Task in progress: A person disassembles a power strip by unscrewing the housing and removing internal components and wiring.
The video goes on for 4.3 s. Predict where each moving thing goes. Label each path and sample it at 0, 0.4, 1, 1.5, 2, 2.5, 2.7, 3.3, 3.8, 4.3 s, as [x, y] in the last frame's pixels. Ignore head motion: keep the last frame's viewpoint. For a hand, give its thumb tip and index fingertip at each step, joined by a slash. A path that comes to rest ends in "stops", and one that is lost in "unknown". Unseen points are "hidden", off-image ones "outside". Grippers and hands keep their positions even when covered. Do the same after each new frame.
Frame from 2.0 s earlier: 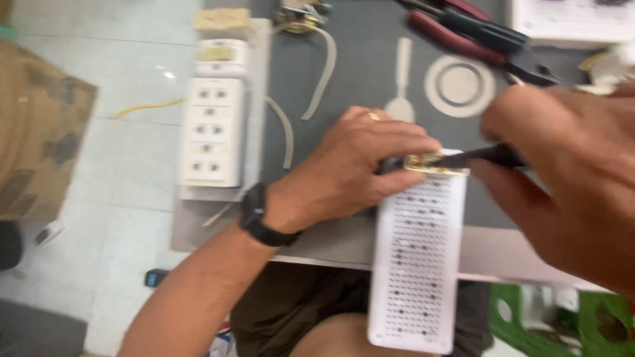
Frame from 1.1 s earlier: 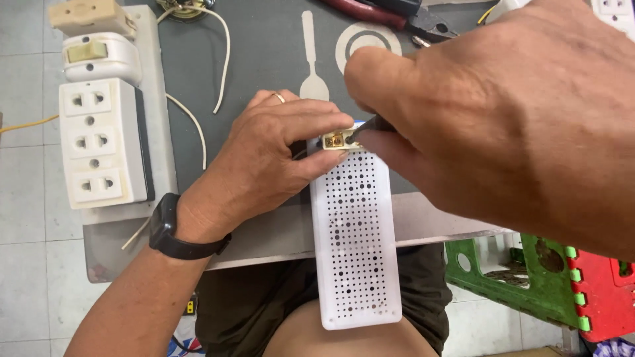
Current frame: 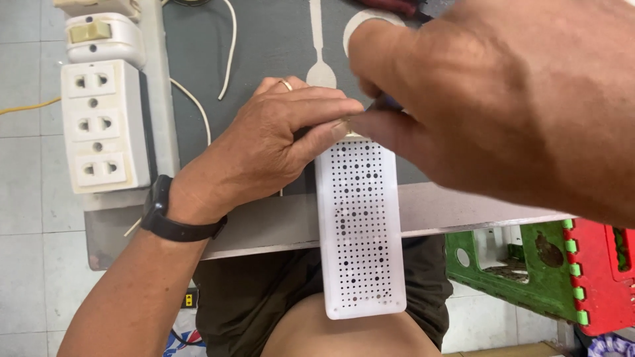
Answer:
white perforated mounting board with fuse holder: [360, 220] [360, 223] [362, 228] [350, 245] [341, 162] stops
black screwdriver with blue cap: hidden hidden [391, 108] [469, 167] [539, 221] [597, 233] outside outside [475, 4] [476, 22]
white switch with green rocker and wires: hidden hidden hidden [520, 14] [520, 14] outside outside outside outside outside
left hand: [343, 125]/[354, 122] [344, 132]/[361, 118] [346, 138]/[362, 119] [338, 158]/[341, 133] [351, 81]/[355, 1] [559, 4]/outside outside unknown

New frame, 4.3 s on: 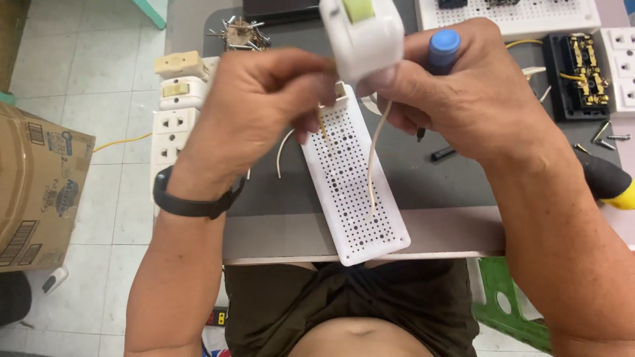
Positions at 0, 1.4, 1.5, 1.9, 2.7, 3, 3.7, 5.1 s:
black screwdriver with blue cap: [437, 67] [407, 85] [421, 70] [412, 81] [397, 92] [398, 92] [382, 109] [421, 295]
white switch with green rocker and wires: [361, 35] outside outside hidden hidden hidden [388, 43] [299, 62]
left hand: [333, 85]/[345, 76] [306, 73]/[330, 45] [299, 70]/[319, 39] [288, 63]/[297, 25] [296, 61]/[314, 33] [313, 58]/[333, 30] [334, 80]/[345, 78] [337, 110]/[346, 100]
right hand: [364, 81]/[381, 104] [343, 92]/[338, 80] [351, 73]/[345, 66] [345, 80]/[342, 82] [347, 80]/[343, 87] [350, 82]/[347, 96] [355, 125]/[376, 151] [390, 282]/[396, 235]

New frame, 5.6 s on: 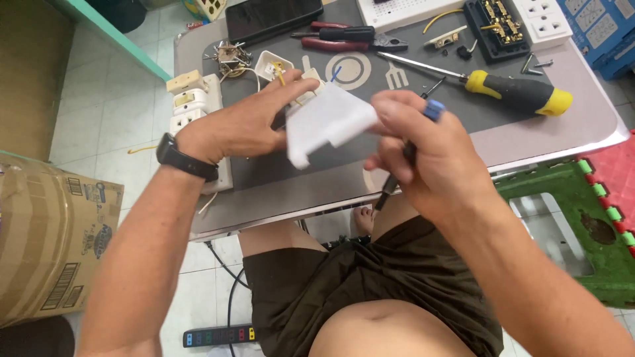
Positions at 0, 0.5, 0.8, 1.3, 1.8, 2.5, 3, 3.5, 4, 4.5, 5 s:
white perforated mounting board with fuse holder: [325, 117] [300, 97] [281, 94] [301, 178] [344, 182] [321, 182] [318, 185] [323, 187] [336, 177] [341, 178] [336, 186]
black screwdriver with blue cap: [409, 154] [356, 134] [337, 131] [372, 165] [368, 193] [364, 221] [374, 223] hidden hidden hidden [373, 240]
white switch with green rocker and wires: [273, 67] [268, 67] [268, 66] [269, 71] [328, 130] [310, 140] [313, 143] [324, 149] [326, 152] [336, 148] [334, 144]
left hand: [285, 138]/[318, 83] [295, 115]/[311, 94] [289, 108]/[303, 66] [241, 105]/[186, 69] [290, 141]/[292, 125] [327, 150]/[319, 109] [321, 164]/[313, 123] [335, 169]/[327, 136] [360, 189]/[327, 136] [353, 165]/[332, 126] [335, 164]/[330, 123]
right hand: [380, 107]/[374, 105] [308, 104]/[317, 121] [302, 100]/[311, 128] [326, 170]/[339, 180] [365, 240]/[348, 249] [335, 215]/[338, 245] [351, 223]/[332, 223] [380, 196]/[337, 219] [379, 209]/[360, 226] [365, 224]/[346, 233] [344, 245]/[340, 252]

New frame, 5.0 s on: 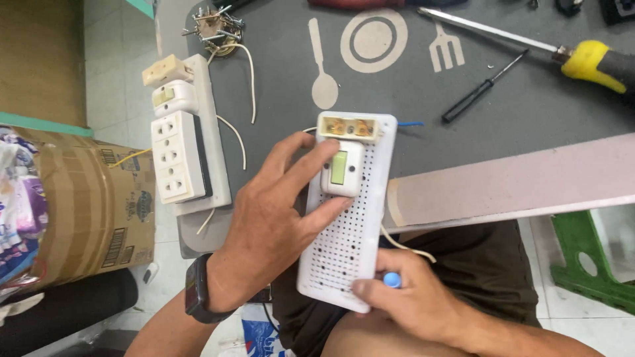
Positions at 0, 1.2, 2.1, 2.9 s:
white perforated mounting board with fuse holder: [346, 211] [357, 183] stops
black screwdriver with blue cap: [391, 282] [511, 280] outside hidden
white switch with green rocker and wires: [341, 168] hidden [338, 133] [338, 133]
large yellow and black screwdriver: [605, 67] [605, 67] [605, 67] outside
small metal screw: hidden hidden outside [229, 160]
left hand: [341, 198]/[333, 146] outside outside [205, 202]/[210, 159]
right hand: [354, 286]/[350, 292] [489, 249]/[507, 273] outside outside

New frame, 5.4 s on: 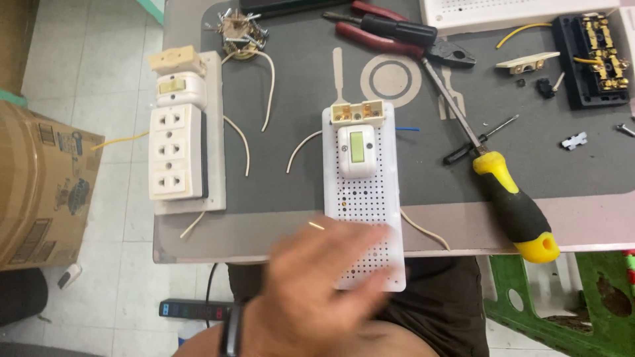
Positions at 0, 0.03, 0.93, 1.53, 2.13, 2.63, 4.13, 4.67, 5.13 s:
white perforated mounting board with fuse holder: [362, 194] [362, 194] [362, 194] [370, 199] [374, 203] [378, 197] [372, 193] stops
black screwdriver with blue cap: hidden hidden [537, 267] [514, 257] [501, 252] [473, 256] [421, 292] [421, 288] [425, 282]
left hand: [393, 268]/[384, 232] [416, 296]/[403, 248] [375, 136]/[378, 133] [383, 178]/[382, 137] [389, 175]/[392, 138] [389, 175]/[386, 140] [390, 177]/[392, 142] [380, 167]/[388, 141] [368, 173]/[374, 140]

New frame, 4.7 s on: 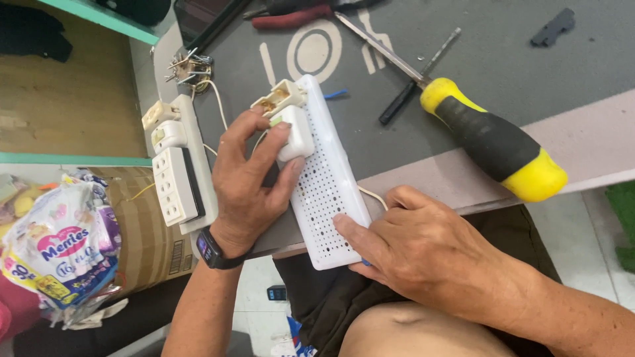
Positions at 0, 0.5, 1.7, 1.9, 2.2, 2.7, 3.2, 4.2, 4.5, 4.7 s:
white perforated mounting board with fuse holder: [317, 174] [299, 180] [291, 181] [292, 181] [290, 182] [286, 184] [287, 184] [280, 187] [276, 188] [282, 186]
black screwdriver with blue cap: [367, 263] [362, 257] [241, 107] [237, 116] [234, 118] [209, 140] [217, 117] [220, 120] [244, 120] [215, 150]
white switch with green rocker and wires: [291, 134] [280, 135] [276, 133] [276, 132] [274, 134] [271, 135] [272, 136] [270, 141] [264, 140] [269, 138]
small metal screw: hidden hidden [283, 129] [282, 130] [285, 129] [278, 132] [290, 130] [298, 133] [296, 130] [289, 132]
left hand: [297, 153]/[284, 129] [295, 161]/[278, 132] [297, 155]/[281, 143] [297, 153]/[283, 143] [295, 154]/[279, 144] [289, 155]/[277, 147] [294, 155]/[275, 149] [295, 157]/[263, 159] [280, 159]/[267, 156] [289, 157]/[272, 152]
right hand: [353, 257]/[344, 221] [343, 260]/[330, 224] [217, 55]/[212, 41] [218, 68]/[208, 54] [211, 78]/[209, 63] [187, 107]/[198, 105] [205, 118]/[188, 96] [225, 124]/[196, 104] [237, 116]/[232, 113] [228, 136]/[210, 144]

